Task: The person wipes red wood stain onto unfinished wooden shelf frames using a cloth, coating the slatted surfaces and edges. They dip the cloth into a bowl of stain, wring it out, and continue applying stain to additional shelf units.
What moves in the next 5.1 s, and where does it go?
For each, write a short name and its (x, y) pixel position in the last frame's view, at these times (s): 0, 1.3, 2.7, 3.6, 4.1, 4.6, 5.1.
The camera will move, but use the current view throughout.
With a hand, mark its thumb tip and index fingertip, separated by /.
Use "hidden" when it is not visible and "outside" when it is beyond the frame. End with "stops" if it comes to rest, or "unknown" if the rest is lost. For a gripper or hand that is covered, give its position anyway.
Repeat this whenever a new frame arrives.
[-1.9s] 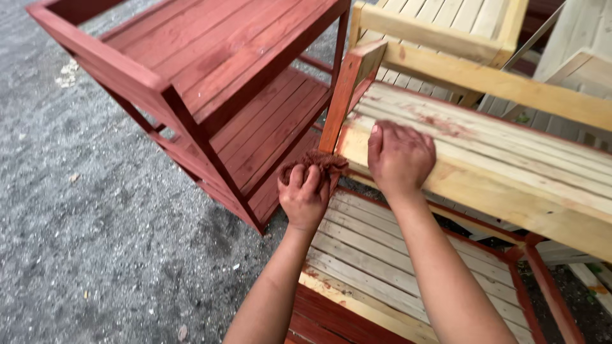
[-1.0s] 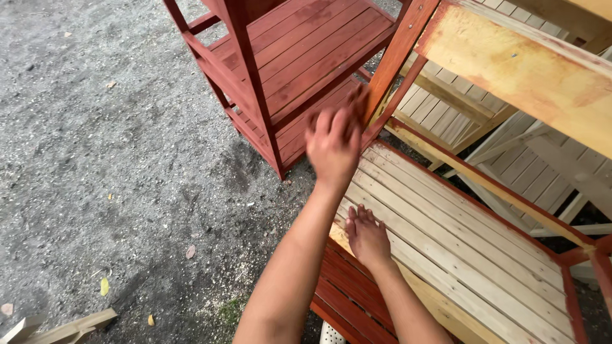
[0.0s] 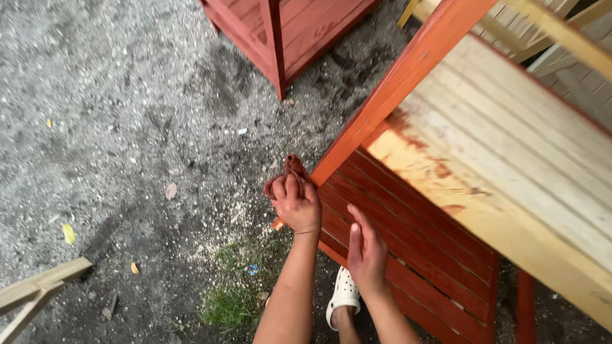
red-stained cloth: (289, 176) (270, 236) (280, 203) (365, 29) hidden outside (552, 109)
left hand: (304, 182)/(296, 175) (258, 233)/(255, 231) (271, 197)/(270, 201) outside/(338, 27) unknown
right hand: (356, 223)/(355, 204) (336, 253)/(330, 239) (353, 246)/(348, 229) (493, 172)/(501, 138) outside outside outside/(557, 35)

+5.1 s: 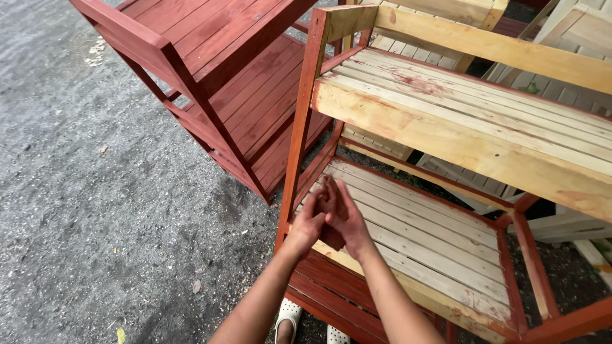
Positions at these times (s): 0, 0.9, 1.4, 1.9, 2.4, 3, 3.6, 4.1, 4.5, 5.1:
red-stained cloth: (331, 212) (330, 146) (311, 188) (307, 182) (288, 231) (350, 200) (358, 269) (334, 259) (314, 232) (385, 246)
left hand: (327, 210)/(323, 185) (269, 210)/(273, 206) (270, 218)/(273, 215) (267, 234)/(270, 230) (261, 241)/(264, 237) (282, 228)/(285, 224) (361, 309)/(350, 245) (341, 277)/(336, 251) (316, 250)/(313, 224) (390, 239)/(379, 233)
right hand: (333, 213)/(336, 184) (322, 151)/(330, 142) (307, 181)/(314, 176) (302, 181)/(311, 172) (294, 213)/(295, 212) (364, 197)/(359, 187) (364, 263)/(359, 248) (407, 273)/(414, 263) (429, 306)/(453, 285) (394, 254)/(391, 238)

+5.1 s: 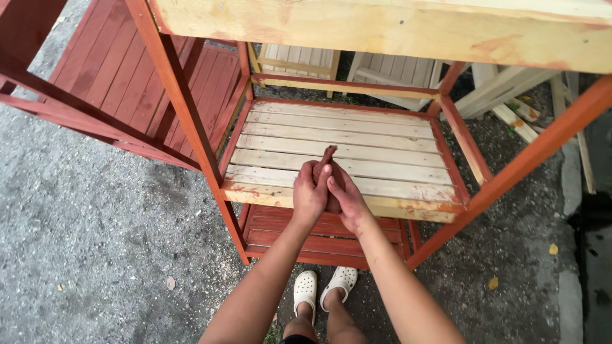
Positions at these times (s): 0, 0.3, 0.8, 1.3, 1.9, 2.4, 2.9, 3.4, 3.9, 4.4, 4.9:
red-stained cloth: (326, 174) (306, 172) (237, 165) (247, 118) (226, 169) (231, 148) (220, 152) (217, 135) (208, 143) (217, 126) (238, 89)
left hand: (327, 165)/(316, 163) (275, 179)/(256, 169) (212, 194)/(205, 189) (228, 193)/(225, 190) (245, 204)/(241, 201) (240, 206)/(237, 204) (239, 204)/(235, 198) (250, 164)/(266, 147) (230, 155)/(220, 145) (241, 124)/(229, 112) (258, 88)/(249, 75)
right hand: (335, 179)/(331, 165) (307, 170)/(307, 156) (236, 159)/(240, 147) (250, 111)/(253, 105) (227, 169)/(228, 154) (233, 146)/(235, 132) (222, 153)/(225, 139) (263, 143)/(248, 135) (306, 153)/(309, 134) (306, 154)/(308, 134) (305, 160)/(306, 139)

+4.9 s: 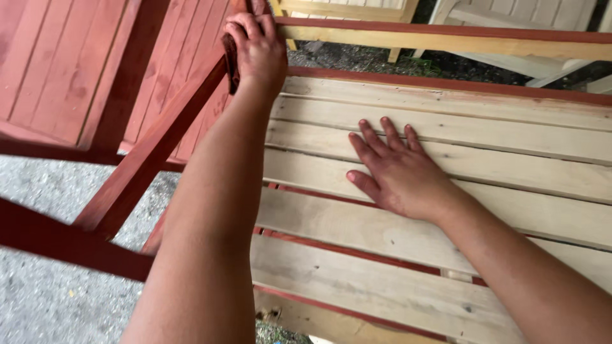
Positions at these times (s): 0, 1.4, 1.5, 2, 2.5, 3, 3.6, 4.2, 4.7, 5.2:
red-stained cloth: (239, 46) (217, 67) (219, 66) (219, 55) (219, 58) (177, 120) (219, 65) (170, 131) (169, 135) (219, 68)
left hand: (274, 42)/(258, 19) (254, 52)/(239, 18) (252, 50)/(238, 15) (256, 87)/(247, 83) (251, 53)/(244, 19) (220, 128)/(211, 117) (261, 58)/(258, 36) (217, 127)/(214, 118) (216, 124)/(204, 107) (248, 40)/(232, 28)
right hand: (351, 178)/(356, 136) (340, 183)/(343, 140) (339, 184)/(342, 140) (335, 182)/(338, 138) (334, 184)/(337, 140) (333, 181)/(334, 137) (337, 187)/(338, 142) (339, 172)/(339, 131) (340, 171)/(339, 132) (340, 187)/(340, 143)

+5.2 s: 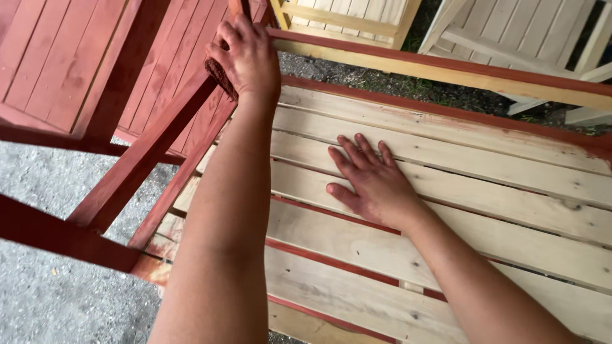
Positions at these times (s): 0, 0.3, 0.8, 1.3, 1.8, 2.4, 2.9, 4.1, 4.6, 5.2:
red-stained cloth: (226, 67) (238, 61) (282, 57) (367, 57) (276, 54) (356, 62) (281, 53) (373, 60) (525, 81) (325, 57)
left hand: (256, 43)/(241, 31) (279, 46)/(266, 37) (262, 40)/(264, 35) (359, 28)/(345, 12) (260, 51)/(247, 46) (334, 44)/(330, 37) (260, 36)/(253, 34) (373, 35)/(362, 42) (563, 90)/(555, 77) (335, 66)/(341, 48)
right hand: (330, 190)/(334, 150) (329, 187)/(334, 149) (388, 194)/(393, 160) (383, 191)/(386, 155) (385, 195)/(387, 157) (380, 193)/(384, 155) (377, 192)/(381, 155) (412, 231)/(414, 190) (479, 269)/(510, 227) (491, 273)/(519, 231)

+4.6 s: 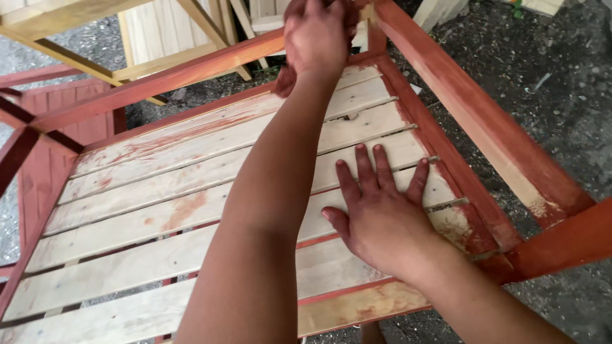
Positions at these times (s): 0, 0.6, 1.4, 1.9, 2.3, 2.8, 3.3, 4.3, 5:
red-stained cloth: (311, 33) (142, 104) (327, 24) (321, 28) (337, 27) (333, 19) (341, 25) (152, 103) (360, 41)
left hand: (339, 25)/(329, 18) (157, 105)/(152, 88) (334, 36)/outside (349, 43)/(357, 6) (349, 55)/(352, 34) (348, 53)/(353, 30) (357, 53)/(360, 38) (175, 116)/(177, 94) (362, 23)/(371, 13)
right hand: (329, 211)/(342, 160) (342, 208)/(354, 158) (334, 224)/(348, 163) (332, 224)/(346, 165) (332, 224)/(347, 163) (331, 218)/(346, 160) (331, 216)/(348, 158) (345, 207)/(358, 149) (332, 211)/(347, 157)

